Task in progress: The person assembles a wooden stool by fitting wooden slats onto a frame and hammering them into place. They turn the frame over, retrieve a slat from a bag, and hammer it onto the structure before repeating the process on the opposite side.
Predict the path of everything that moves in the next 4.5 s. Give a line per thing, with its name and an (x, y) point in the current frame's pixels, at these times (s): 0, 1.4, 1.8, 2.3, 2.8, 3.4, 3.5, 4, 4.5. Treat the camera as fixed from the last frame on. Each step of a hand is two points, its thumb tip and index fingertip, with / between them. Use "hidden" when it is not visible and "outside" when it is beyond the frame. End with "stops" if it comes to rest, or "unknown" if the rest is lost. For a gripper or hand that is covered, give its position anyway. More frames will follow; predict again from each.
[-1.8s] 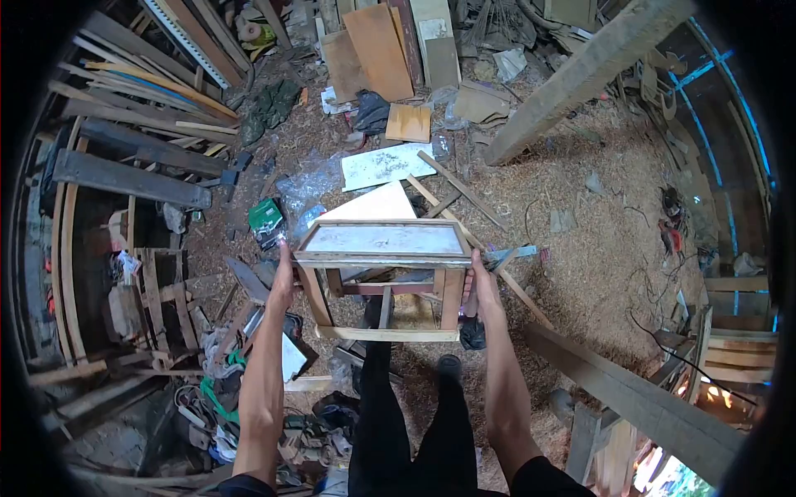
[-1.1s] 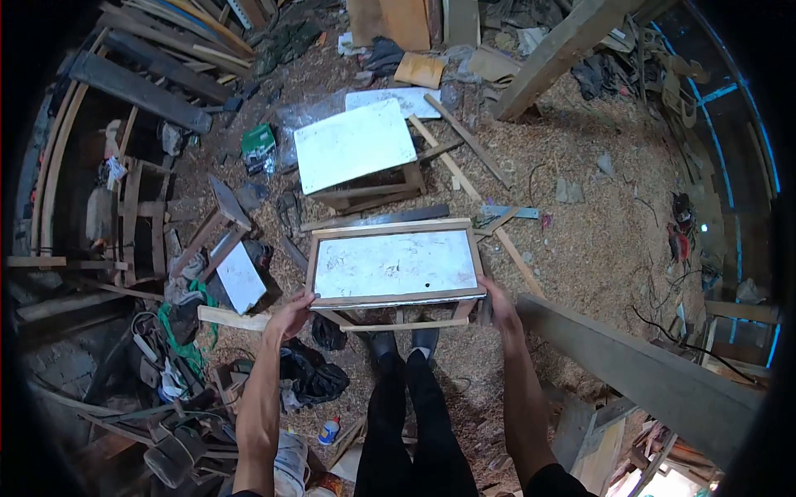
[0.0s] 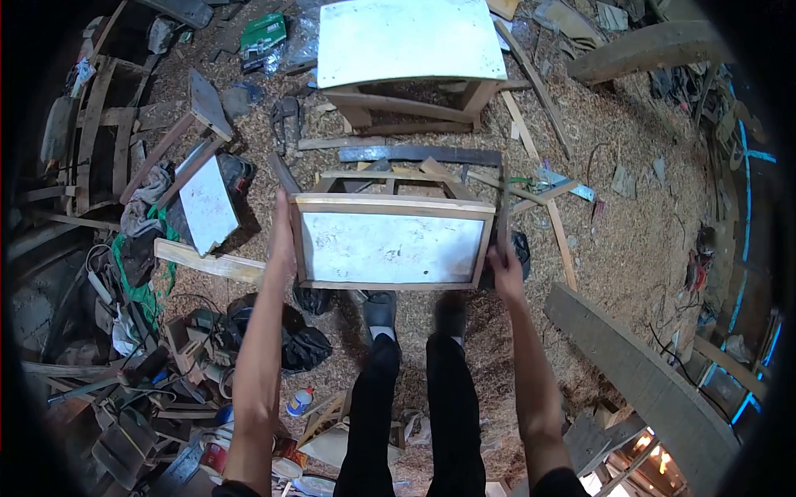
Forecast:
wooden stool frame with white top: (392, 234) (390, 280) (394, 271) (390, 255) (390, 242) (415, 296) (415, 306) (413, 317) (420, 358)
left hand: (283, 191)/(306, 199) (306, 284)/(318, 279) (311, 269)/(319, 262) (334, 268)/(329, 258) (386, 317)/(391, 301) (421, 351)/(385, 345) (412, 350)/(369, 355) (373, 343)/(350, 333) (380, 374)/(353, 361)
right hand: (492, 250)/(496, 240) (475, 283)/(476, 266) (485, 272)/(477, 259) (487, 296)/(488, 277) (477, 187)/(455, 208) (496, 264)/(486, 280) (492, 273)/(486, 283) (489, 302)/(472, 321) (488, 356)/(471, 367)

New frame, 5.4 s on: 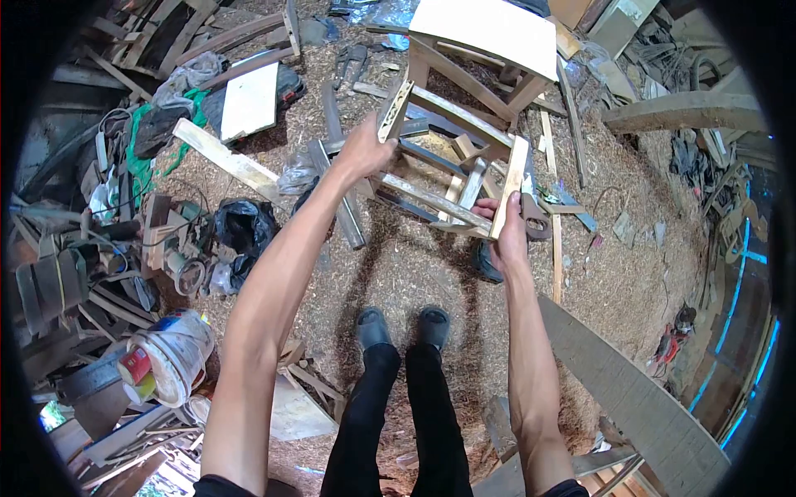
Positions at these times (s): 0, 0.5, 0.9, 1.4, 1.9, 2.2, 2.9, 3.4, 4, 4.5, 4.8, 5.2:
wooden stool frame with white top: (445, 164) (455, 176) (459, 174) (456, 169) (451, 170) (451, 174) (442, 177) (446, 207) stops
wooden-handled hammer: (510, 176) (510, 176) (510, 176) (510, 176) (515, 195) (519, 212) (529, 268) (522, 254) stops
hand saw: (532, 205) (532, 205) (532, 205) (532, 205) (527, 174) (553, 184) (568, 248) stops
left hand: (395, 141)/(375, 113) (400, 158)/(386, 133) (399, 154)/(380, 127) (397, 147)/(378, 119) (403, 150)/(380, 117) (405, 154)/(377, 117) (405, 144)/(377, 100) (483, 253)/(488, 227) (484, 250)/(493, 222) (482, 252)/(491, 215) (485, 254)/(496, 216) (486, 253)/(508, 223)
right hand: (520, 193)/(481, 203) (513, 213)/(478, 225) (517, 207)/(478, 227) (508, 204)/(488, 210) (512, 187)/(517, 172) (539, 187)/(543, 181) (522, 241)/(512, 250) (514, 236)/(507, 242) (512, 239)/(507, 241) (516, 236)/(510, 239) (513, 235)/(507, 234) (512, 236)/(503, 233)

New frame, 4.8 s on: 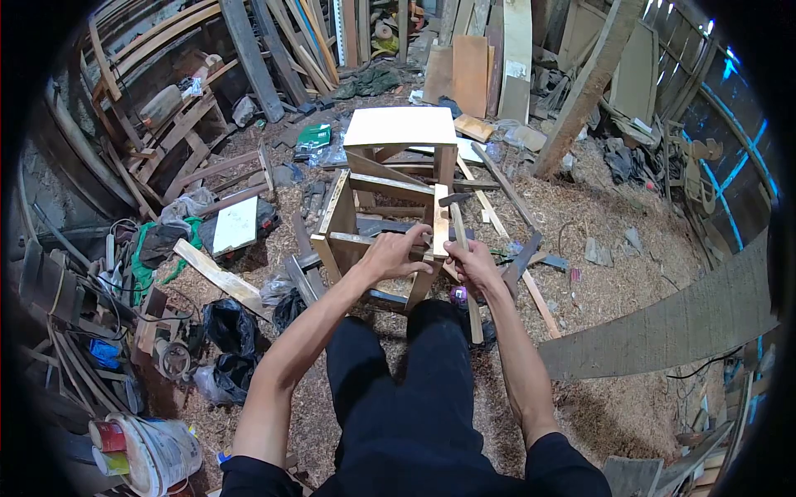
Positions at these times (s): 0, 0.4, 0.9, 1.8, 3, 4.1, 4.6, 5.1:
wooden-handled hammer: (464, 255) (462, 258) (471, 273) (477, 265) (474, 265) (466, 269) (469, 268) (466, 233)
left hand: (431, 273)/(426, 235) (431, 273)/(438, 237) (431, 220)/(434, 234) (445, 235)/(431, 244) (445, 238)/(431, 247) (404, 263)/(385, 253) (405, 269)/(387, 252) (405, 273)/(390, 252)
right hand: (446, 244)/(445, 251) (446, 244)/(442, 253) (456, 256)/(455, 252) (468, 254)/(471, 251) (471, 282)/(477, 280) (440, 260)/(448, 255) (441, 260)/(447, 252) (448, 242)/(451, 232)

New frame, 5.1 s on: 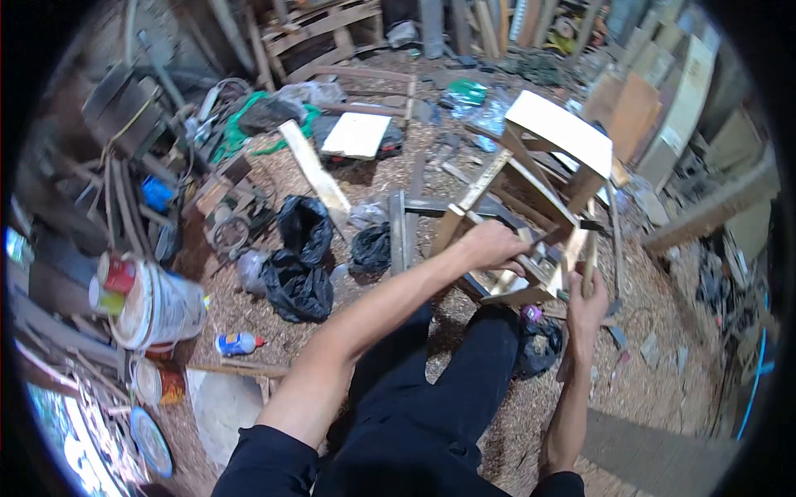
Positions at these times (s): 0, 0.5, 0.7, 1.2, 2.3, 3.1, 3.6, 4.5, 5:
wooden-handled hammer: (588, 273) (544, 240) (540, 237) (318, 200) (324, 239) (377, 192) (598, 256) (578, 323) (578, 318)
left hand: (521, 278)/(515, 249) (516, 250)/(517, 244) (516, 258)/(518, 244) (317, 250)/(314, 236) (317, 246)/(316, 249) (373, 206)/(378, 204) (558, 267)/(566, 257) (558, 291)/(558, 278) (553, 290)/(550, 268)
right hand: (576, 274)/(581, 267) (535, 236)/(534, 229) (527, 236)/(528, 224) (315, 212)/(314, 206) (328, 245)/(327, 241) (388, 207)/(384, 199) (584, 260)/(586, 255) (575, 325)/(579, 314) (574, 327)/(577, 320)

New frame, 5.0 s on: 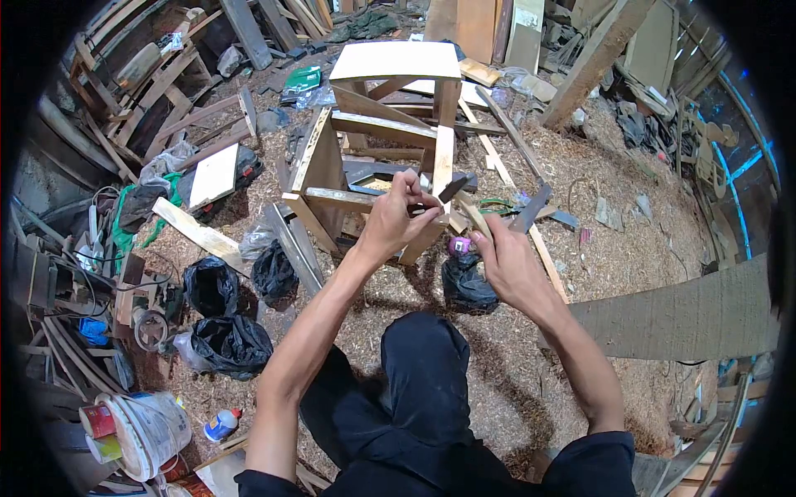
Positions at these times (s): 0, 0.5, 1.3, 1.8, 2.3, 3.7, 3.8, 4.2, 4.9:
wooden-handled hammer: (480, 224) (481, 222) (490, 229) (489, 223) (475, 232) (501, 218) (510, 221) (486, 231) (476, 236)
left hand: (437, 210)/(415, 189) (436, 211)/(412, 190) (431, 204)/(412, 187) (443, 188)/(409, 208) (445, 186)/(405, 210) (438, 189)/(410, 199) (437, 199)/(430, 189) (438, 222)/(434, 212) (432, 214)/(431, 206)
right hand: (479, 236)/(482, 225) (480, 236)/(483, 233) (487, 242)/(490, 231) (486, 239)/(488, 232) (482, 251)/(492, 254) (500, 225)/(507, 230) (505, 230)/(509, 235) (487, 246)/(493, 245) (479, 253)/(491, 254)

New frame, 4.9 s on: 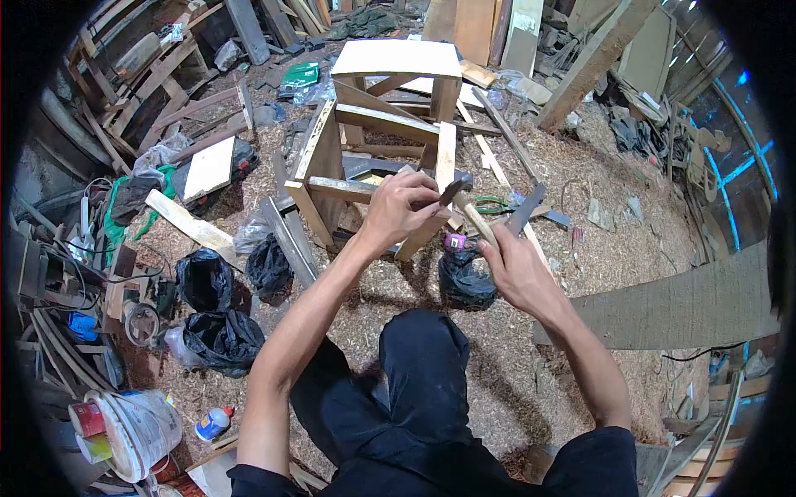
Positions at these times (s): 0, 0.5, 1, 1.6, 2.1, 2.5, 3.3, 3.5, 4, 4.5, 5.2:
wooden-handled hammer: (481, 226) (489, 213) (481, 218) (478, 220) (493, 209) (491, 203) (475, 224) (496, 199) (483, 221) (481, 221) (498, 219)
left hand: (437, 205)/(436, 197) (454, 175)/(417, 203) (450, 173)/(431, 193) (448, 177)/(416, 200) (449, 176)/(414, 202) (449, 174)/(413, 201) (449, 171)/(419, 202) (451, 173)/(418, 199) (447, 174)/(413, 203) (448, 176)/(416, 204) (427, 173)/(419, 179)
right hand: (484, 243)/(496, 244) (490, 229)/(498, 235) (485, 235)/(493, 237) (483, 237)/(492, 242) (491, 227)/(498, 234) (489, 223)/(498, 232) (481, 238)/(489, 242) (493, 211)/(500, 218) (483, 227)/(494, 235) (480, 231)/(489, 234) (489, 216)/(489, 229)

